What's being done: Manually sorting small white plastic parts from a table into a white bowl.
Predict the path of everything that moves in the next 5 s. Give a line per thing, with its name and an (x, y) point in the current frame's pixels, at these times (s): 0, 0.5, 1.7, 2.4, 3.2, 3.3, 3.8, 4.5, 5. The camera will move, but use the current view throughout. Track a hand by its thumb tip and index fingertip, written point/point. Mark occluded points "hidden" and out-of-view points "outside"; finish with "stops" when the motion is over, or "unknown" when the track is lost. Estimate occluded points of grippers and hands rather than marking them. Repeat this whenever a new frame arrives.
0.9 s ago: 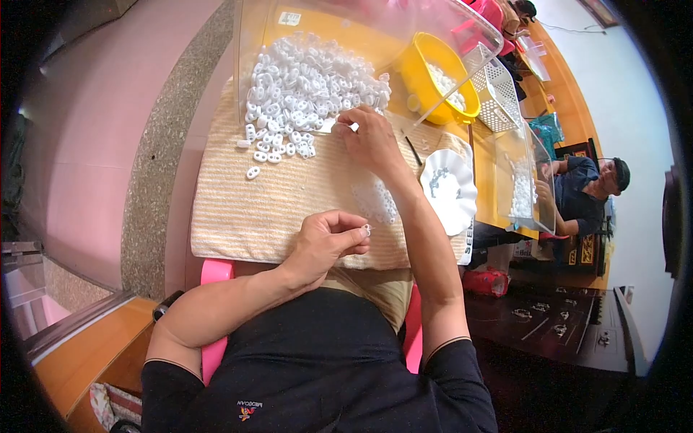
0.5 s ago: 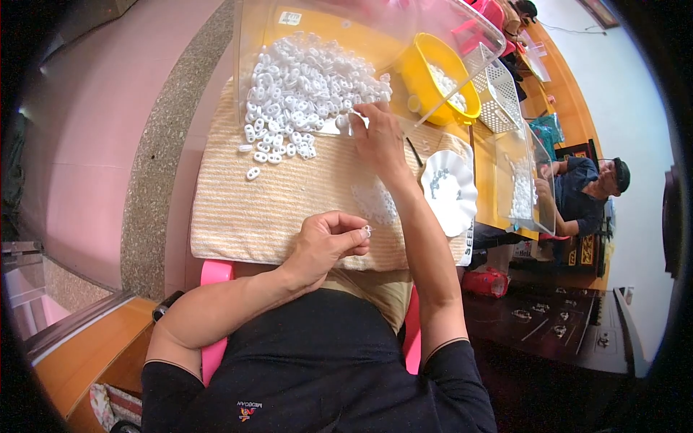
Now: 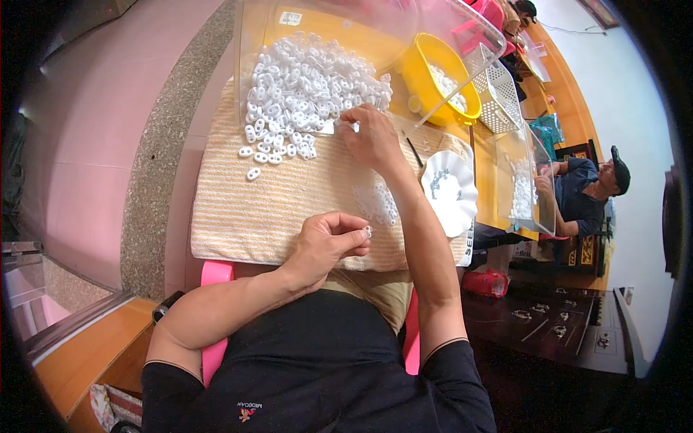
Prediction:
white oval two-hole plastic shell: hidden (354, 130) (373, 137) (391, 198) (380, 214) (376, 214) (370, 219) stops
left hand: (365, 232)/(366, 227) (364, 232)/(366, 227) (363, 229)/(364, 224) (356, 222)/(357, 218) (354, 222)/(355, 215) (355, 223)/(356, 216) stops
right hand: (344, 126)/(347, 120) (345, 130)/(351, 124) (372, 140)/(371, 134) (391, 204)/(389, 190) (378, 222)/(376, 205) (376, 224)/(374, 207) (373, 227)/(369, 208) (372, 226)/(371, 217) (370, 226)/(367, 209)

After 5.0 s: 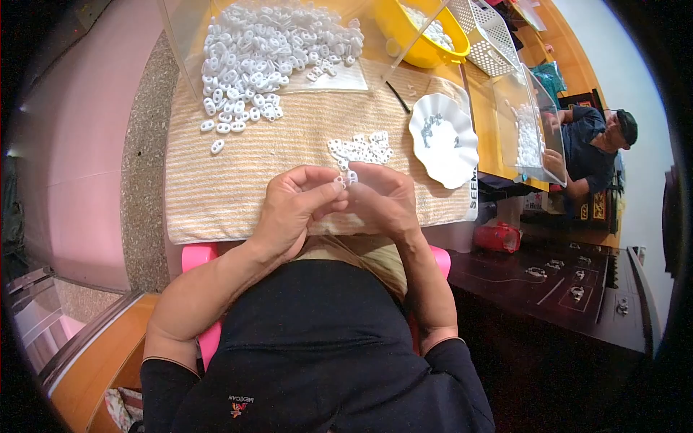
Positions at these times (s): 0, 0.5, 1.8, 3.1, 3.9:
white oval two-hole plastic shell: (351, 176) (353, 179) (351, 185) (355, 188) (360, 205)
right hand: (354, 185)/(350, 167) (356, 186)/(350, 168) (355, 193)/(349, 174) (355, 196)/(349, 178) (359, 212)/(353, 196)

